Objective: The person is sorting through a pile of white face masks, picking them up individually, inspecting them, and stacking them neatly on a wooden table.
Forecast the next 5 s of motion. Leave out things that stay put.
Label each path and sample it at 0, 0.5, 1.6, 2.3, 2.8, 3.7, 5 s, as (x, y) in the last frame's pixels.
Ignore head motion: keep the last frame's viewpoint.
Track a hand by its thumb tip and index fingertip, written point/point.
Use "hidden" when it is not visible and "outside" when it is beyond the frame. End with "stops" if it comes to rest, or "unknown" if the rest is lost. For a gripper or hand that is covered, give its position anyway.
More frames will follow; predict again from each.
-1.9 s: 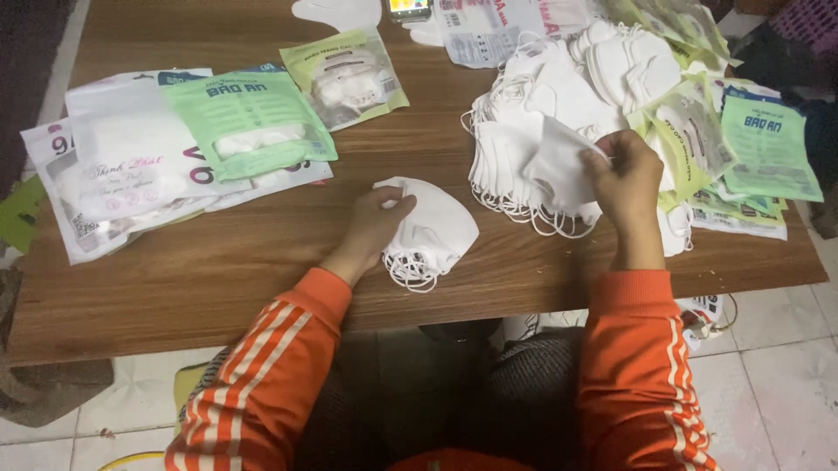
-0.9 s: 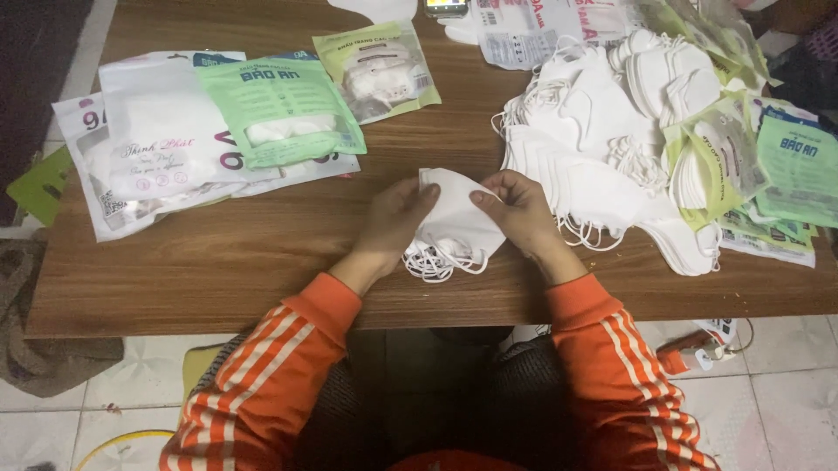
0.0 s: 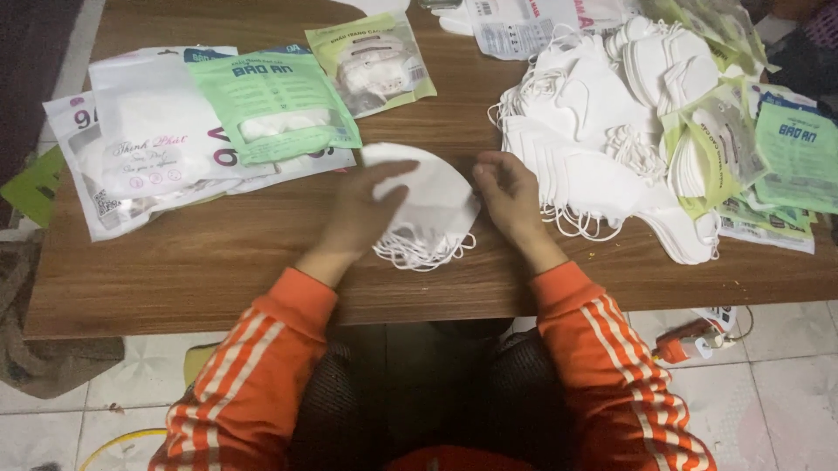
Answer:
stack of white face masks: (422, 203) (385, 179) (430, 215) (438, 226) (436, 217) (432, 217) (438, 227)
small bunch of white face masks: hidden (437, 234) (539, 175) stops
white face mask: hidden hidden (532, 166) (447, 217) (441, 211) hidden hidden
white face mask: hidden hidden hidden hidden hidden (517, 175) (454, 216)
left hand: (409, 190)/(417, 164) (369, 169)/(365, 133) (413, 189)/(424, 172) (428, 185)/(435, 189) (418, 182)/(425, 189) (418, 181)/(424, 186) (423, 186)/(429, 189)
right hand: (477, 167)/(478, 155) (439, 234)/(450, 202) (544, 176)/(557, 158) (458, 202)/(463, 191) (533, 182)/(550, 153) (535, 182)/(544, 157) (466, 200)/(468, 199)

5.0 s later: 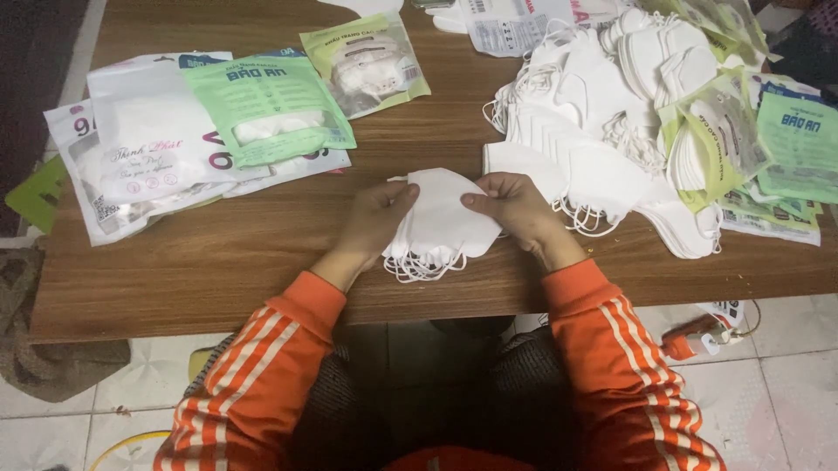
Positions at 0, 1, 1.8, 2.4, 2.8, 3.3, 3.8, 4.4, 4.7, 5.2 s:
stack of white face masks: (432, 226) (422, 214) (418, 214) (416, 230) (429, 225) (430, 225) (427, 216) (427, 214) (423, 214) (426, 230)
white face mask: (448, 215) (427, 206) hidden hidden hidden hidden hidden hidden hidden hidden
white face mask: hidden (510, 174) (501, 174) (456, 210) (444, 213) (442, 213) hidden hidden hidden hidden
white face mask: hidden hidden hidden hidden hidden hidden hidden (501, 172) (522, 158) (450, 212)
left hand: (416, 185)/(423, 188) (398, 180)/(404, 179) (398, 176)/(405, 177) (410, 181)/(417, 182) (409, 179)/(421, 183) (416, 186)/(426, 184) (403, 179)/(413, 179) (408, 181)/(415, 179) (399, 178)/(409, 179) (412, 181)/(419, 182)
right hand: (460, 199)/(463, 198) (524, 183)/(539, 158) (515, 164)/(522, 158) (468, 194)/(469, 189) (455, 195)/(460, 194) (449, 197)/(454, 197) (501, 176)/(507, 164) (528, 180)/(528, 162) (546, 149)/(556, 141) (460, 197)/(464, 190)

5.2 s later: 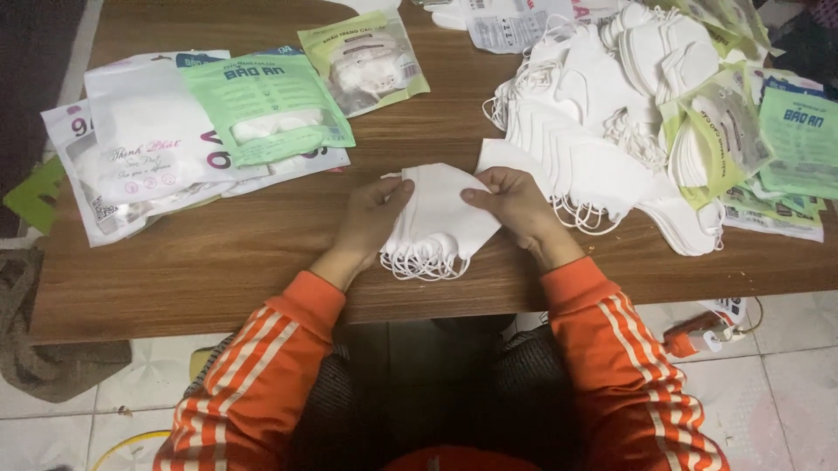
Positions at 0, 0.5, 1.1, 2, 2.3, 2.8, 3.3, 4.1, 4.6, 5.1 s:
white face mask: hidden hidden hidden (503, 169) (503, 172) (508, 179) (514, 174) (457, 211) (449, 213) (441, 212)
right hand: (460, 194)/(463, 188) (454, 199)/(460, 194) (459, 195)/(464, 186) (525, 181)/(534, 162) (535, 179)/(533, 167) (527, 175)/(536, 167) (544, 155)/(552, 152) (472, 188)/(479, 180) (464, 196)/(471, 189) (449, 217)/(455, 188)

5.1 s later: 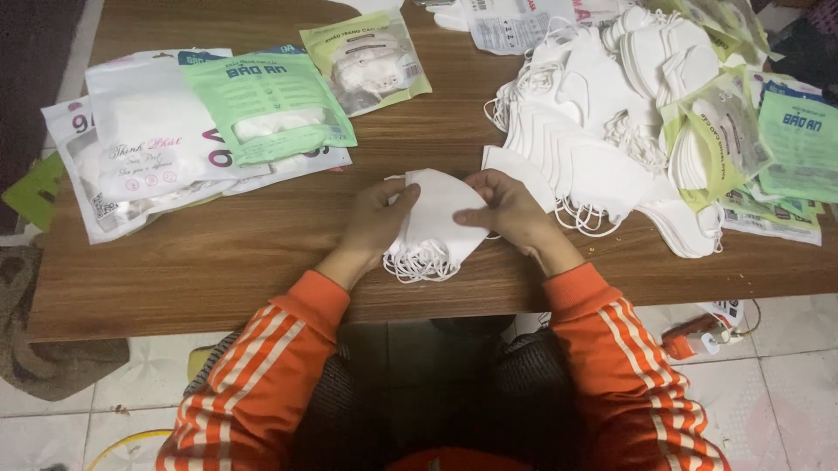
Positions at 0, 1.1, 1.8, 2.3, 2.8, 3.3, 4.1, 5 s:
white face mask: hidden (507, 179) (526, 149) (458, 214) (452, 215) hidden hidden hidden
white face mask: hidden hidden (503, 155) (503, 155) (503, 155) (501, 176) (508, 173) (446, 207)
right hand: (450, 218)/(457, 190) (537, 183)/(540, 165) (563, 141)/(570, 135) (472, 191)/(474, 182) (467, 193)/(471, 185) (522, 174)/(525, 162) (528, 166)/(532, 158) (457, 197)/(461, 191)

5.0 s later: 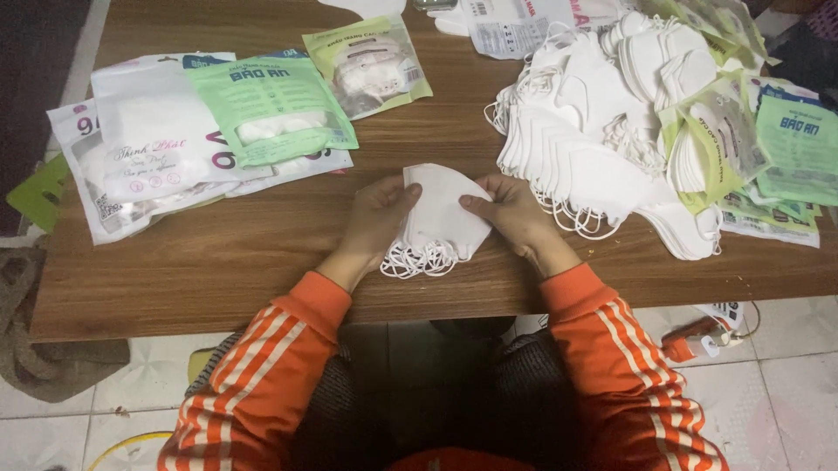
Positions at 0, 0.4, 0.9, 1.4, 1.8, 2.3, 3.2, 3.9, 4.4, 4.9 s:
stack of white face masks: (437, 218) (418, 190) (401, 177) (401, 183) (413, 195) (412, 196) (428, 221) (431, 214) (431, 213) (429, 224)
small bunch of white face masks: hidden (405, 256) (410, 246) (506, 183) (529, 180) stops
white face mask: hidden hidden hidden hidden hidden (525, 168) (442, 212) hidden hidden hidden
white face mask: hidden hidden hidden hidden hidden hidden hidden (523, 171) (526, 170) (453, 208)
left hand: (420, 184)/(423, 179) (392, 164)/(386, 151) (361, 161)/(364, 142) (369, 163)/(373, 147) (389, 174)/(394, 157) (393, 174)/(397, 161) (420, 178)/(426, 181) (413, 179)/(418, 180) (406, 181)/(409, 186) (416, 179)/(421, 183)
right hand: (458, 199)/(462, 194) (482, 167)/(475, 176) (419, 215)/(433, 187) (536, 187)/(546, 165) (554, 169)/(565, 150) (549, 179)/(563, 159) (455, 196)/(461, 188) (536, 187)/(560, 161) (555, 159)/(563, 149) (468, 191)/(470, 192)

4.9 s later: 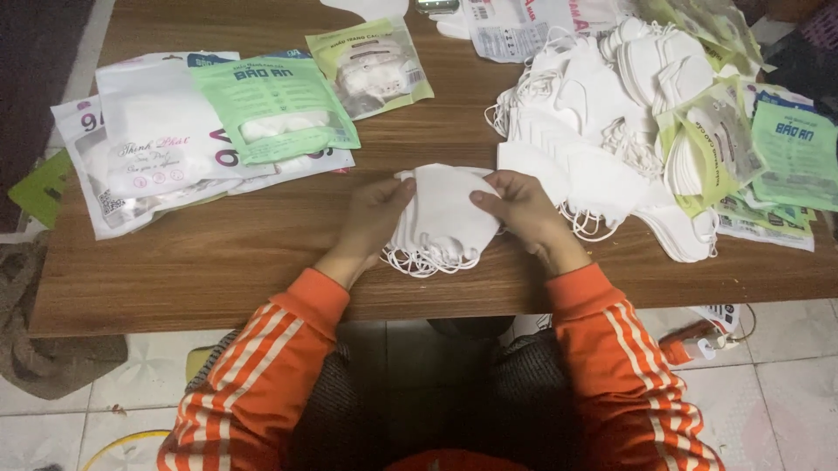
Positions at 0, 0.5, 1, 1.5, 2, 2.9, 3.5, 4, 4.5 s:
white face mask: hidden hidden hidden (521, 174) (535, 153) (451, 216) (444, 217) hidden hidden
white face mask: hidden hidden hidden hidden hidden hidden hidden (519, 178) (534, 153)
right hand: (468, 193)/(471, 194) (460, 198)/(463, 197) (459, 200)/(463, 197) (533, 188)/(556, 158) (561, 149)/(567, 143) (464, 195)/(465, 193) (456, 197)/(458, 194) (532, 191)/(557, 159) (537, 172)/(553, 157)

